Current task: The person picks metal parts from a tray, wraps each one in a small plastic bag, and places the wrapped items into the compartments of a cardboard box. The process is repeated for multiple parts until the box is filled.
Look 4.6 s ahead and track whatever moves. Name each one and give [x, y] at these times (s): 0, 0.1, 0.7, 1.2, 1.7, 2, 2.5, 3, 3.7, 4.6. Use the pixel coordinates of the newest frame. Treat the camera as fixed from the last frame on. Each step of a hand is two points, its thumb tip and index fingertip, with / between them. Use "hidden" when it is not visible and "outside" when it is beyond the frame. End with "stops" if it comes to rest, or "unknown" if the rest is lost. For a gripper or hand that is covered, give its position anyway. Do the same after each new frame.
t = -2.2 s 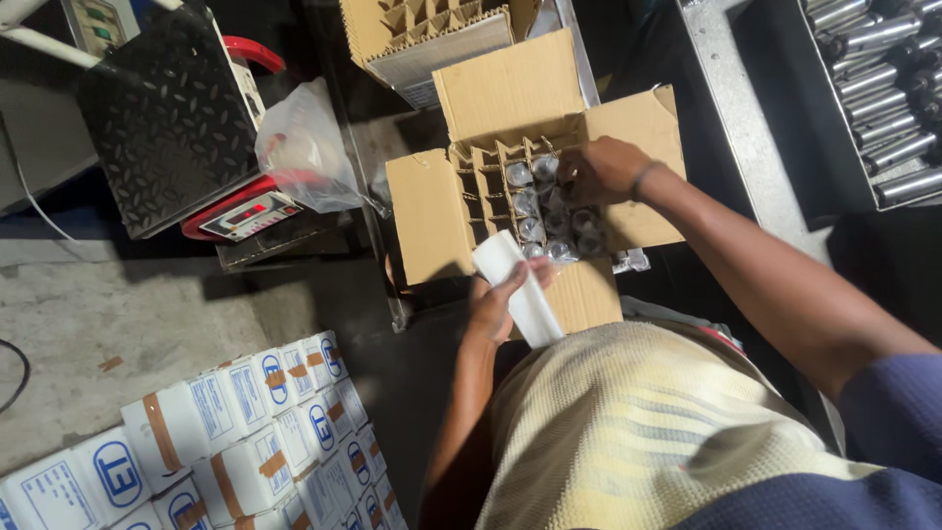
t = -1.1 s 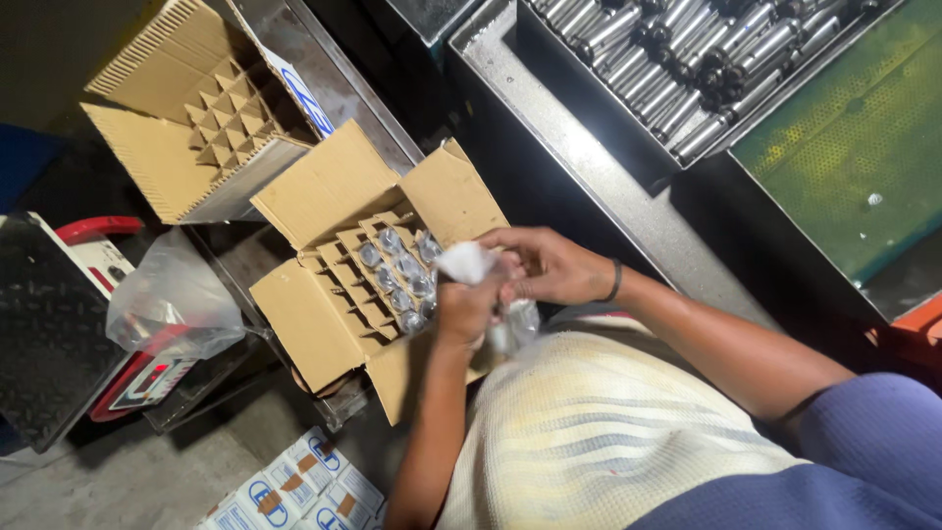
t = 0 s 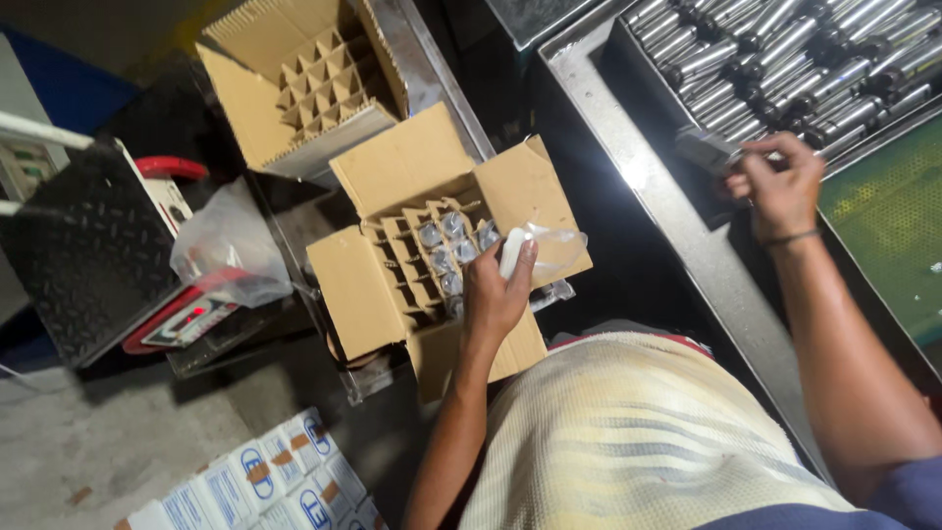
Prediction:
stack of small plastic bags: [514, 253] [508, 251] [456, 323] [446, 336] [441, 279] [497, 265] [483, 258] [475, 260] [473, 313] [431, 354]
small clear plastic bag: [556, 250] [550, 245] [486, 253] [469, 210] [474, 214] stops
cylindrical metal part: [715, 153] [641, 205] [512, 263] [472, 214] stops
small clear plastic bag: hidden hidden hidden hidden [492, 266] [534, 271] [525, 234] [512, 250] [531, 319] [428, 288]
cylindrical metal part: hidden hidden hidden hidden hidden hidden hidden [819, 86] [539, 329] [428, 288]
left hand: [532, 242]/[527, 244] [526, 238]/[522, 238] [450, 278]/[462, 288] [451, 318]/[458, 300] [466, 261]/[464, 266] [532, 256]/[515, 268] [496, 256]/[494, 270] [502, 250]/[505, 263] [491, 286]/[508, 308] [412, 329]/[419, 313]
right hand: [747, 154]/[743, 154] [699, 202]/[678, 200] [509, 255]/[501, 234] [471, 230]/[447, 206] [530, 250]/[535, 235] [541, 262]/[522, 214] [592, 222]/[594, 174] [792, 91]/[807, 126] [534, 284]/[515, 282] [461, 296]/[460, 284]

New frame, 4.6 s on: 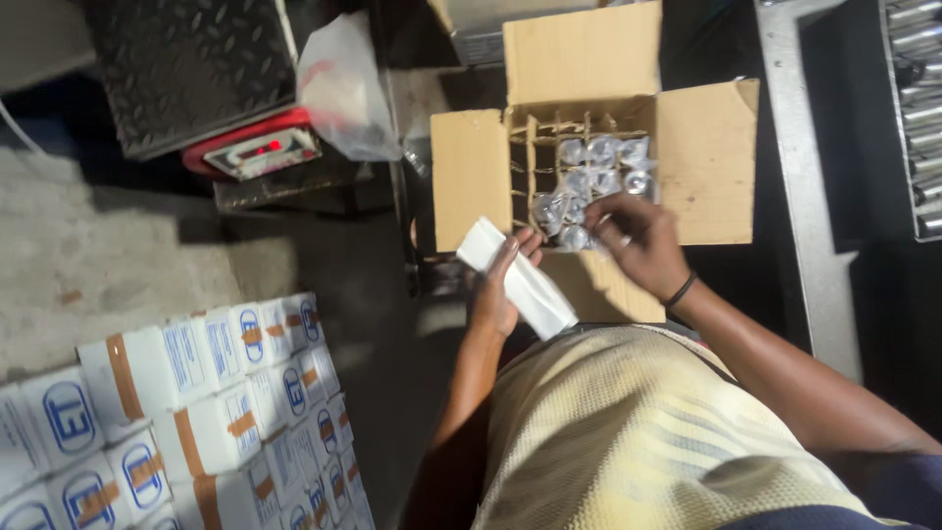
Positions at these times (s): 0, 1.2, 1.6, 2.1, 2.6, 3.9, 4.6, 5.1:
stack of small plastic bags: [517, 278] [641, 225] [657, 209] [559, 254] [516, 275] [620, 197] [599, 190] [640, 199]
small clear plastic bag: hidden [679, 200] [706, 198] [638, 237] [556, 225] hidden hidden hidden
cylindrical metal part: hidden outside [803, 193] [674, 278] [556, 235] hidden hidden hidden
small clear plastic bag: hidden hidden hidden hidden hidden [708, 247] [634, 201] [667, 192]
cylindrical metal part: hidden hidden hidden hidden hidden hidden [928, 101] [817, 149]
left hand: [509, 246]/[516, 233] [667, 214]/[648, 227] [681, 202]/[669, 207] [571, 213]/[578, 211] [538, 250]/[530, 228] [670, 203]/[657, 203] [625, 186]/[604, 200] [663, 188]/[653, 187]
right hand: [587, 229]/[588, 217] outside [865, 198]/[820, 212] [666, 247]/[647, 231] [551, 238]/[565, 216] [729, 219]/[726, 232] [890, 123]/[934, 69] [855, 150]/[832, 169]

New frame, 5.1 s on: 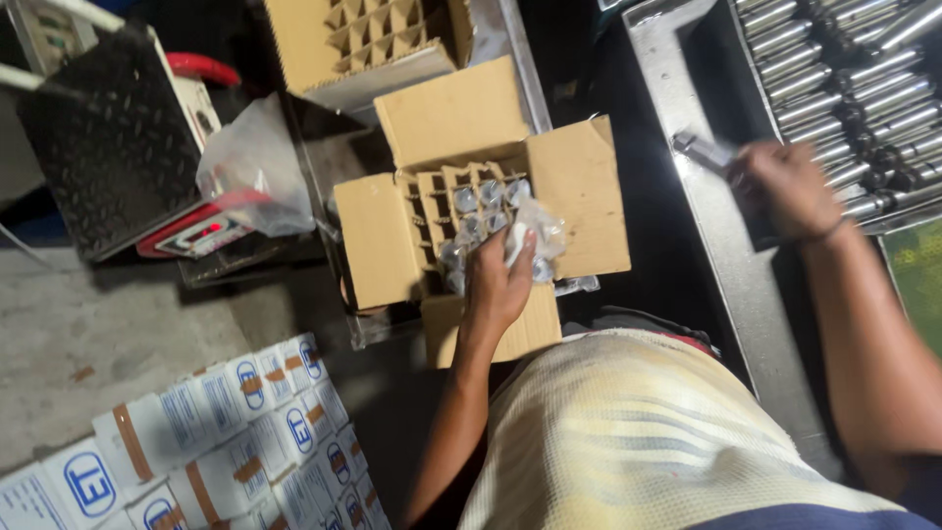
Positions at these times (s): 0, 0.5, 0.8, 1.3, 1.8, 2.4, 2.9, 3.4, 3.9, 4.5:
stack of small plastic bags: [517, 243] [525, 275] [446, 324] [430, 338] [445, 308] [519, 280] [491, 258] [516, 259] [488, 270] [493, 271]
small clear plastic bag: [542, 233] [539, 264] [471, 257] [471, 225] [445, 235] stops
cylindrical metal part: [709, 155] [541, 252] [491, 266] [473, 229] [445, 235] stops
small clear plastic bag: hidden hidden hidden hidden hidden [565, 297] [541, 251] [556, 256] [532, 261] [537, 261]
cylindrical metal part: hidden hidden hidden hidden hidden hidden hidden [860, 143] [722, 203] [725, 203]
left hand: [533, 232]/[530, 228] [541, 262]/[553, 269] [422, 278]/[437, 296] [414, 297]/[421, 300] [438, 284]/[448, 269] [549, 262]/[555, 265] [517, 254]/[504, 263] [535, 255]/[525, 258] [509, 263]/[503, 265] [514, 267]/[509, 263]
right hand: [740, 154]/[729, 171] [557, 234]/[544, 225] [502, 260]/[495, 244] [454, 212]/[468, 206] [448, 261]/[456, 247] [554, 289]/[553, 241] [880, 150]/[892, 129] [871, 100]/[888, 79] [730, 199]/[745, 194] [728, 196]/[738, 223]

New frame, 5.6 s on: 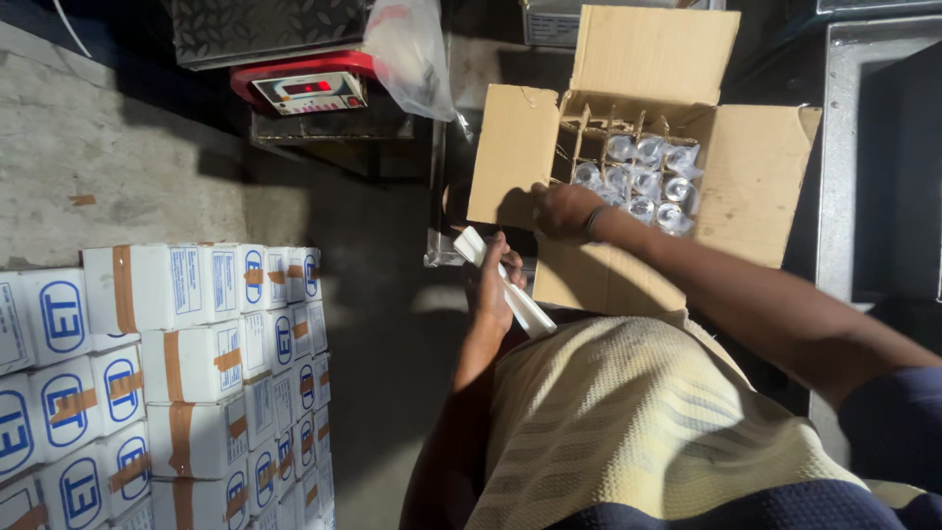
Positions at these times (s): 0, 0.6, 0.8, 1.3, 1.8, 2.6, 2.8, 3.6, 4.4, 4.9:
stack of small plastic bags: [505, 284] [521, 263] [569, 255] [655, 240] [628, 214] [641, 235] [548, 260] [524, 258] [641, 218] [625, 210]
small clear plastic bag: hidden hidden [579, 212] [707, 264] [683, 229] [680, 235] [603, 245] [560, 194] [567, 201] [567, 201]
cylindrical metal part: hidden hidden hidden hidden outside [680, 200] [616, 258] [560, 198] stops
small clear plastic bag: hidden hidden hidden hidden hidden hidden hidden hidden [700, 249] [703, 202]
left hand: [500, 237]/[500, 250] [530, 230]/[537, 219] [566, 224]/[577, 209] [681, 242]/[674, 252] [656, 218]/[632, 225] [667, 220]/[672, 217] [554, 210]/[562, 224] [536, 237]/[539, 224] [668, 229]/[655, 217] [655, 209]/[631, 209]
right hand: [537, 207]/[540, 187] [567, 215]/[573, 195] [597, 226]/[602, 212] [712, 263]/[716, 217] outside [681, 227]/[670, 202] [616, 229]/[596, 227] [545, 201]/[553, 180] [682, 244]/[691, 201] outside

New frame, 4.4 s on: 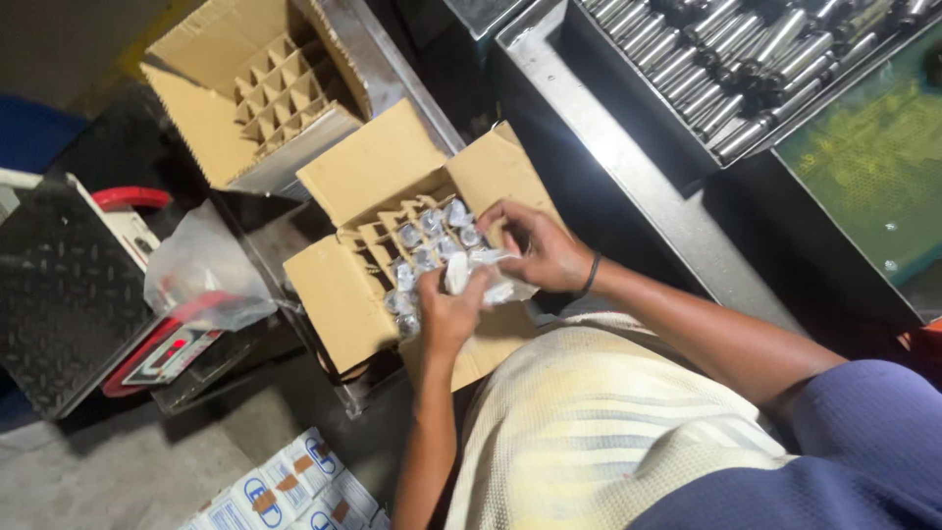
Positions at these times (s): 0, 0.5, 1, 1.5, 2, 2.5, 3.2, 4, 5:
stack of small plastic bags: [458, 274] [430, 286] [441, 276] [437, 329] [416, 374] [420, 352] [462, 272] [458, 272] [402, 386]
small clear plastic bag: [500, 277] [464, 251] [462, 239] [464, 304] [400, 241] [389, 248] stops
cylindrical metal part: hidden [766, 45] [608, 149] [484, 311] [402, 240] [389, 248] stops
small clear plastic bag: hidden hidden hidden hidden hidden hidden [501, 257] [480, 245] [389, 278]
cylindrical metal part: hidden hidden hidden hidden hidden hidden hidden [653, 125] [393, 279]
left hand: [481, 268]/[469, 263] [447, 271]/[438, 278] [454, 266]/[452, 272] [417, 283]/[433, 294] [394, 337]/[399, 340] [393, 324]/[397, 319] [480, 272]/[470, 277] [473, 256]/[470, 262] [369, 352]/[383, 362]
right hand: [493, 276]/[481, 235] [725, 61]/[796, 44] [666, 128]/[637, 151] [470, 269]/[464, 286] [402, 251]/[394, 234] [397, 337]/[400, 316] [532, 260]/[524, 215] [689, 132]/[685, 104] [397, 284]/[388, 264]

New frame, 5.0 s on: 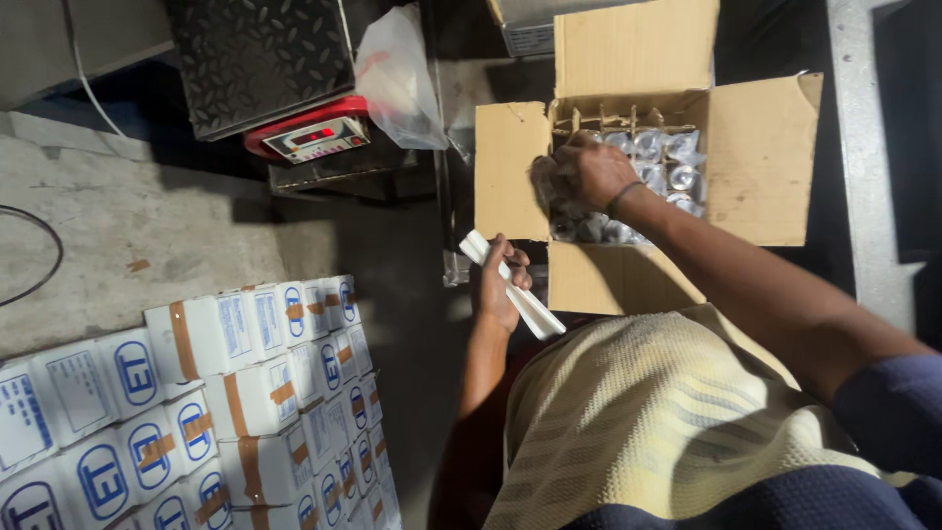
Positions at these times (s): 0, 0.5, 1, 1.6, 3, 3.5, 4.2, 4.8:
stack of small plastic bags: [511, 284] [522, 288] [525, 253] [656, 216] [662, 221] [529, 275] [586, 256] [647, 204]
small clear plastic bag: hidden hidden hidden [707, 244] [705, 225] [561, 150] [566, 151] [572, 152]
cylindrical metal part: hidden hidden hidden hidden [708, 198] [561, 153] [566, 153] [572, 152]
small clear plastic bag: hidden hidden hidden hidden hidden hidden [602, 230] [697, 199]
left hand: [499, 237]/[504, 253] [518, 248]/[519, 248] [530, 226]/[534, 218] [674, 219]/[670, 223] [680, 205]/[682, 219] [529, 236]/[523, 234] [578, 215]/[580, 200] [668, 211]/[653, 210]
right hand: [552, 189]/[553, 166] [547, 186]/[545, 175] [562, 195]/[573, 181] [695, 248]/[692, 204] [694, 218]/[686, 184] [550, 139]/[549, 112] [606, 213]/[618, 215] [727, 220]/[748, 169]

